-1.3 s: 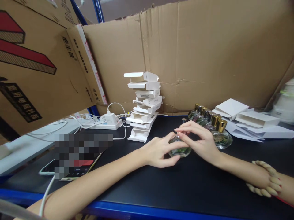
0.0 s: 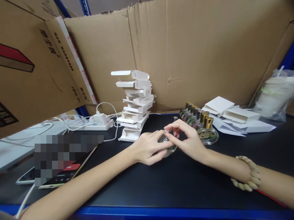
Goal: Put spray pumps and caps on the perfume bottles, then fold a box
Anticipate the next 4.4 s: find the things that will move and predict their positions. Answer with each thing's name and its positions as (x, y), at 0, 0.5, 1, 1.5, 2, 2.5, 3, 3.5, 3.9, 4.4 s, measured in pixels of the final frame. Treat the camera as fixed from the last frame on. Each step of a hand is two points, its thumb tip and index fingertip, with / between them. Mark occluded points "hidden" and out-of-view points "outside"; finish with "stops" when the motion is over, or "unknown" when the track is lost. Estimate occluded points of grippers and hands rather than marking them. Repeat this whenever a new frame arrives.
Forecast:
round glass perfume bottle with green contents: (168, 144) (163, 141) (160, 139) (159, 140) (158, 141) (159, 142) (162, 141) (161, 141) (161, 139) (163, 139)
small spray pump: (166, 131) (161, 127) (161, 127) (161, 127) (161, 127) (161, 127) (161, 127) hidden hidden hidden
silver bottle cap: (175, 119) (175, 119) (175, 119) hidden hidden hidden (164, 121) (160, 128) stops
left hand: (165, 152)/(171, 146) (163, 144)/(162, 151) (162, 142)/(161, 151) (162, 142)/(161, 153) (160, 142)/(159, 153) (161, 145)/(157, 151) (161, 147)/(157, 151) (165, 144)/(165, 150) stops
right hand: (166, 134)/(164, 130) (168, 133)/(161, 127) (171, 136)/(161, 131) (166, 135)/(162, 123) (166, 129)/(167, 118) (163, 126)/(157, 126) (168, 123)/(162, 117) (163, 129)/(156, 126) (164, 130)/(155, 126) (166, 132)/(155, 124)

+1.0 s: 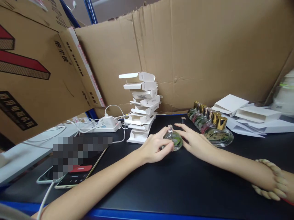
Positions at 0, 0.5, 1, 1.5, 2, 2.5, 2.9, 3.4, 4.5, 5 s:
round glass perfume bottle with green contents: (172, 141) (171, 142) (170, 143) (171, 144) (173, 143) (172, 142) (172, 141) (174, 140) (176, 143) (182, 132)
silver bottle cap: (183, 120) hidden hidden hidden (174, 122) (171, 129) (171, 129) (173, 129) (175, 131) (180, 123)
left hand: (172, 144)/(172, 153) (173, 144)/(172, 155) (171, 144)/(169, 155) (171, 147)/(168, 154) (172, 149)/(168, 153) (176, 146)/(176, 152) (174, 147)/(177, 151) (174, 147)/(177, 151) (175, 147)/(176, 153) (174, 146)/(179, 141)
right hand: (181, 137)/(170, 132) (175, 136)/(170, 124) (174, 130)/(176, 119) (172, 127)/(165, 127) (179, 124)/(173, 118) (174, 130)/(166, 127) (175, 132)/(165, 128) (177, 133)/(165, 125) (177, 138)/(165, 126) (179, 134)/(172, 117)

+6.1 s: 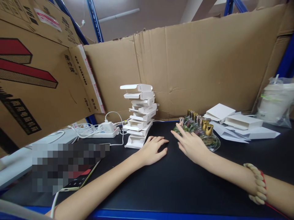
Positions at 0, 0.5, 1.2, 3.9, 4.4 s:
plain white cardboard box insert: hidden hidden hidden (162, 154) (164, 142)
left hand: (166, 149)/(168, 143) (165, 149)/(169, 143) (165, 149)/(169, 143) (153, 127)/(167, 136) (165, 137)/(164, 130)
right hand: (180, 140)/(171, 132) (176, 139)/(171, 129) (194, 115)/(186, 113) (171, 150)/(168, 130) (174, 147)/(169, 128)

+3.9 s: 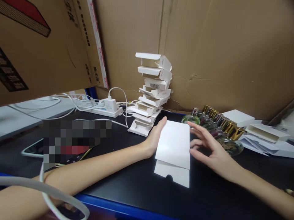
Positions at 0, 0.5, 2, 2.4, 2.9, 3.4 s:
plain white cardboard box insert: (174, 150) (176, 136) (189, 140) (188, 145) (190, 140) (177, 139)
left hand: (168, 116)/(182, 130) (185, 132)/(179, 123) (177, 162)/(192, 133) (186, 169)/(202, 139) (180, 144)/(190, 125) (148, 103)/(152, 92)
right hand: (188, 148)/(185, 124) (191, 145)/(190, 122) (197, 132)/(179, 129) (203, 133)/(183, 123) (194, 148)/(186, 122) (187, 151)/(181, 153)

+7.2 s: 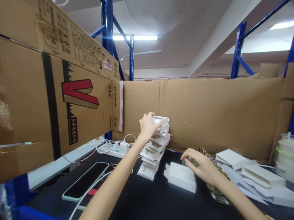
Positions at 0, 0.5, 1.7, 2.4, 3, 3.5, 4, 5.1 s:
white perfume box with flower picture: (158, 120) hidden (178, 200) (177, 207) (177, 219) (177, 209) (180, 214) outside
right hand: (185, 158)/(183, 162) (201, 150)/(185, 146) (178, 169)/(179, 166) (180, 168)/(176, 166) (177, 174)/(172, 176) (180, 169)/(176, 170) (180, 169)/(176, 169) (180, 175)/(178, 177)

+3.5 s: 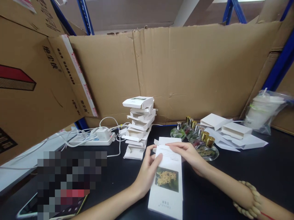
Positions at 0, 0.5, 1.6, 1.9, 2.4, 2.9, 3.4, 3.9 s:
white perfume box with flower picture: (167, 180) (170, 185) (178, 192) (178, 187) (168, 177) (173, 181) (161, 140) (158, 146)
left hand: (164, 153)/(157, 149) (165, 158)/(161, 146) (173, 167)/(167, 151) (170, 162)/(165, 149) (158, 154)/(157, 143) (162, 162)/(162, 143) (158, 156)/(154, 145) (151, 148)/(144, 136)
right hand: (168, 146)/(164, 146) (169, 147)/(164, 146) (168, 152)/(167, 153) (168, 150)/(165, 152) (166, 157)/(160, 144) (167, 149)/(170, 153) (170, 154)/(167, 144) (169, 158)/(165, 142)

